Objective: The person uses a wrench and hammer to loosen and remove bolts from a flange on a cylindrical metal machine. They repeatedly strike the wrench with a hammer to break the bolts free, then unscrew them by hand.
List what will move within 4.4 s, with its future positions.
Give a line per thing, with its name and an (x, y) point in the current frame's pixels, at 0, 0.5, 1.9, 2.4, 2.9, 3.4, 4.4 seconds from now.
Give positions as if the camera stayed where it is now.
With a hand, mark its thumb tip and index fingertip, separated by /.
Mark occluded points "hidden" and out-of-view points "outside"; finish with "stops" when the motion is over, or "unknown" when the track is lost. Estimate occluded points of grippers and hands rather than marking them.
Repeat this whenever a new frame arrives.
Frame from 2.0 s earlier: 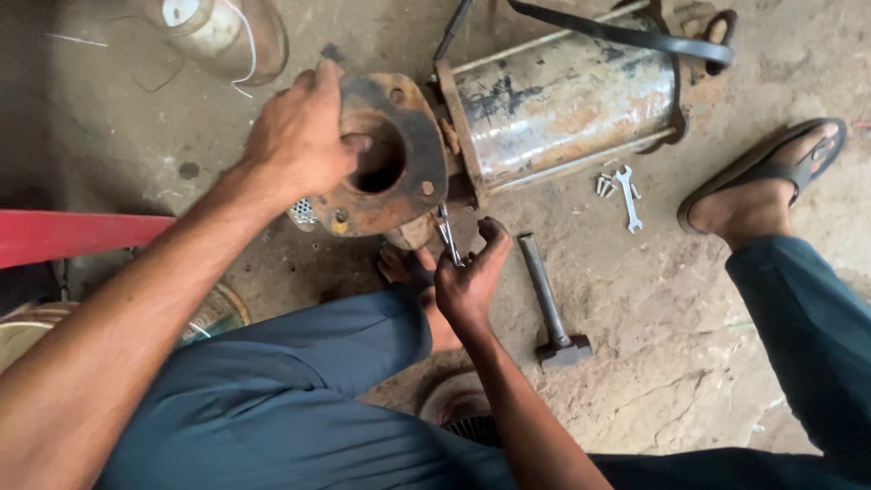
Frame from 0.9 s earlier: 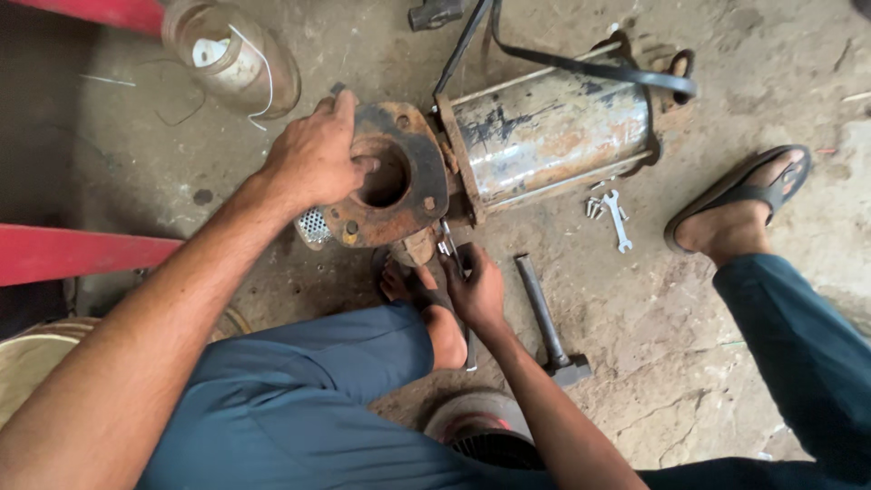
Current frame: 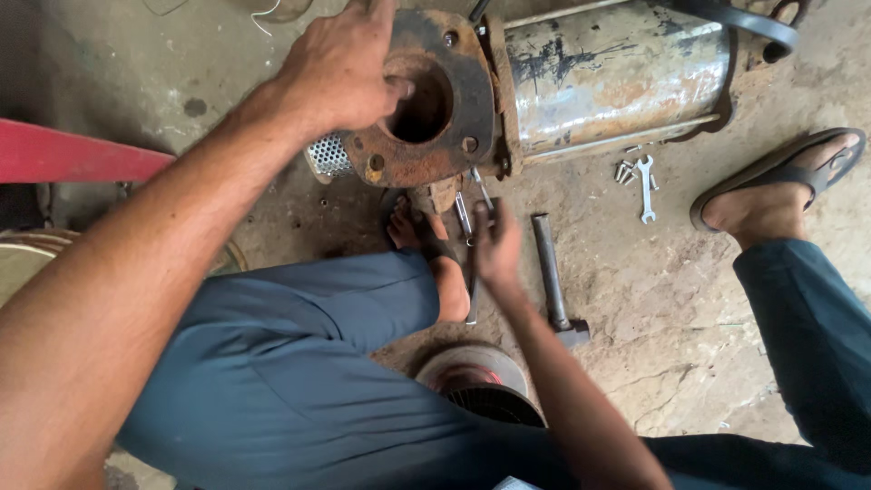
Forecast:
silver combination wrench: (485, 195) (478, 196) (495, 151) (496, 139) (474, 153) (489, 166) (522, 197)
left hand: (406, 97)/outside (407, 87)/(374, 30) (384, 82)/(369, 74) (388, 85)/(371, 77) (394, 89)/(373, 61) unknown
right hand: (473, 211)/(476, 221) (473, 210)/(472, 215) (522, 150)/(520, 149) (511, 127)/(505, 126) (482, 127)/(488, 140) (488, 133)/(492, 133) (516, 207)/(506, 176)

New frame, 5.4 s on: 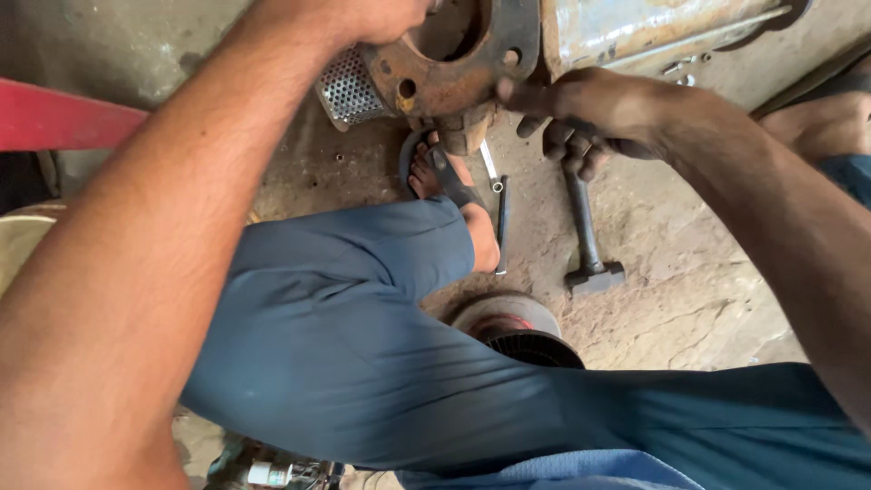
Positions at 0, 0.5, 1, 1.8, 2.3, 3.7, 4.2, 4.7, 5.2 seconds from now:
silver combination wrench: (551, 129) (541, 124) (511, 157) (489, 150) (474, 180) (532, 102) (528, 94) (532, 52) (539, 47)
right hand: (517, 98)/(538, 125) (532, 154)/(537, 157) (515, 162)/(543, 133) (491, 178)/(500, 175) (454, 206)/(454, 175) (553, 100)/(547, 103) (547, 87)/(538, 85) (552, 3)/outside outside

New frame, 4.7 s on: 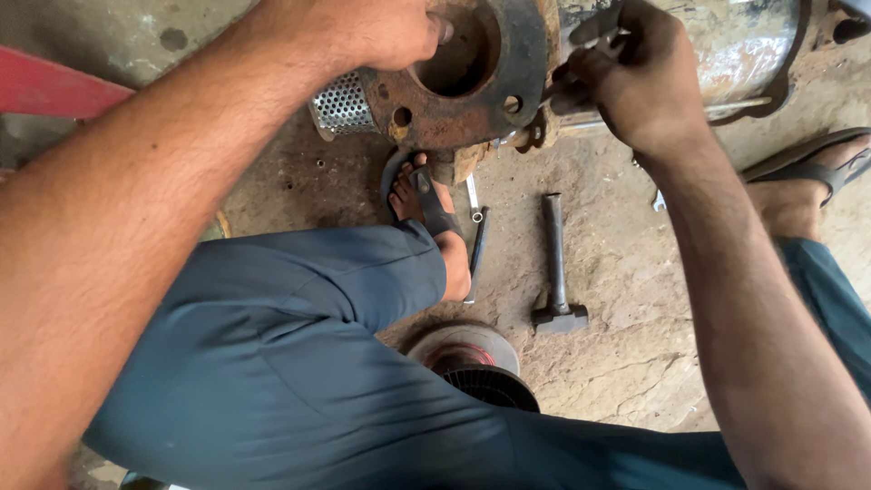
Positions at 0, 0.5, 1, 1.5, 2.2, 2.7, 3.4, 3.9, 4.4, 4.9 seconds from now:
silver combination wrench: (550, 95) (558, 92) (554, 94) (540, 102) (484, 229) (579, 157) (554, 126) (540, 141) (536, 155) (531, 169)
left hand: (438, 24)/(409, 19) (448, 31)/(412, 14) (453, 35)/outside (441, 45)/outside (441, 34)/outside (437, 44)/outside (444, 49)/outside (436, 54)/outside (428, 54)/outside (431, 40)/outside
right hand: (576, 50)/(575, 36) (596, 34)/(590, 23) (585, 31)/(590, 31) (569, 41)/(585, 36) (465, 293)/(460, 235) (632, 134)/(597, 153) (594, 76)/(570, 103) (561, 115)/(563, 132) (571, 123)/(538, 137) (588, 172)/(539, 175)

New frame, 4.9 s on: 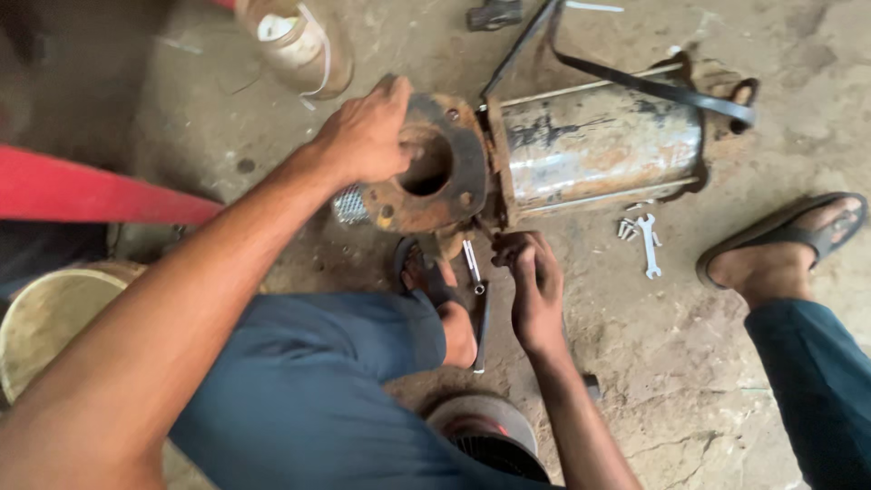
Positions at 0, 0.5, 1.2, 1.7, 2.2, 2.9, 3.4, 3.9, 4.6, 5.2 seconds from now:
silver combination wrench: (490, 235) (489, 232) (490, 254) (487, 251) (487, 275) (501, 215) (504, 210) (496, 222) hidden hidden
left hand: (417, 154)/(401, 92) (419, 157)/(405, 89) (421, 166)/(402, 90) (421, 168)/(397, 108) (422, 157)/(401, 99) (423, 156)/(404, 107) (419, 159)/(410, 88) (421, 162)/(404, 74) (420, 156)/(404, 82) (416, 161)/(408, 82)
right hand: (526, 234)/(500, 240) (468, 245)/(491, 241) (488, 277)/(498, 248) (489, 254)/(487, 253) (496, 295)/(495, 277) (514, 217)/(516, 211) (501, 207)/(498, 200) (509, 222)/(505, 222) (494, 216)/(512, 227) (502, 222)/(501, 226)

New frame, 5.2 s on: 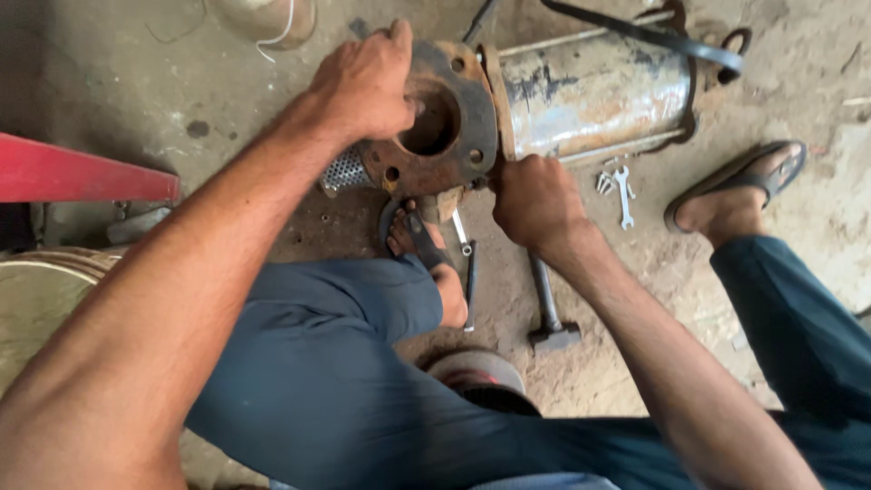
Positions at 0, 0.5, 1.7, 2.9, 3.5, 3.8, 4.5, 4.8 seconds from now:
silver combination wrench: hidden hidden (512, 228) (482, 218) (521, 234) (547, 237) (532, 181) (528, 166)
left hand: (405, 120)/(391, 26) (418, 111)/(401, 72) (432, 127)/(412, 66) (425, 132)/(407, 79) (429, 134)/(411, 76) (426, 128)/(403, 72) (429, 112)/(403, 81) (432, 111)/(399, 85)
right hand: (503, 186)/(500, 190) (508, 188)/(517, 189) (504, 255)/(506, 247) (482, 224)/(498, 215) (543, 253)/(544, 242) (544, 244)/(545, 232) (559, 164)/(565, 170) (552, 140)/(558, 151)

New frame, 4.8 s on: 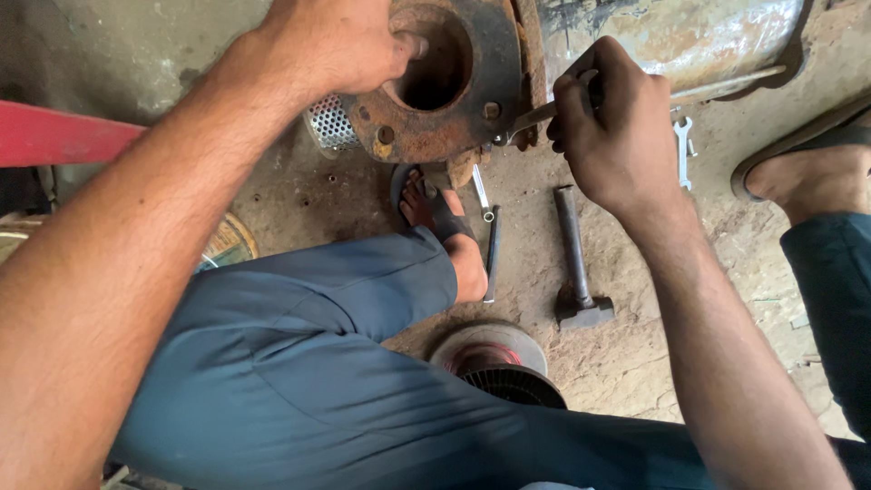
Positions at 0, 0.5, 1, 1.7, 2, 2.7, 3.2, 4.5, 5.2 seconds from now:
silver combination wrench: (539, 114) (527, 161) (519, 165) (486, 188) (483, 182) (486, 177) (487, 182) (540, 167) (526, 128)
left hand: (421, 50)/(382, 20) (415, 54)/(383, 7) (408, 52)/outside (400, 73)/outside (402, 75)/outside (409, 68)/outside (406, 61)/outside (404, 39)/(371, 33) (407, 42)/(371, 38)
right hand: (570, 78)/(578, 93) (545, 171)/(557, 174) (540, 171)/(542, 179) (477, 241)/(486, 220) (465, 225)/(486, 192) (479, 197)/(487, 189) (500, 218)/(510, 207) (561, 160)/(558, 164) (547, 112)/(547, 118)

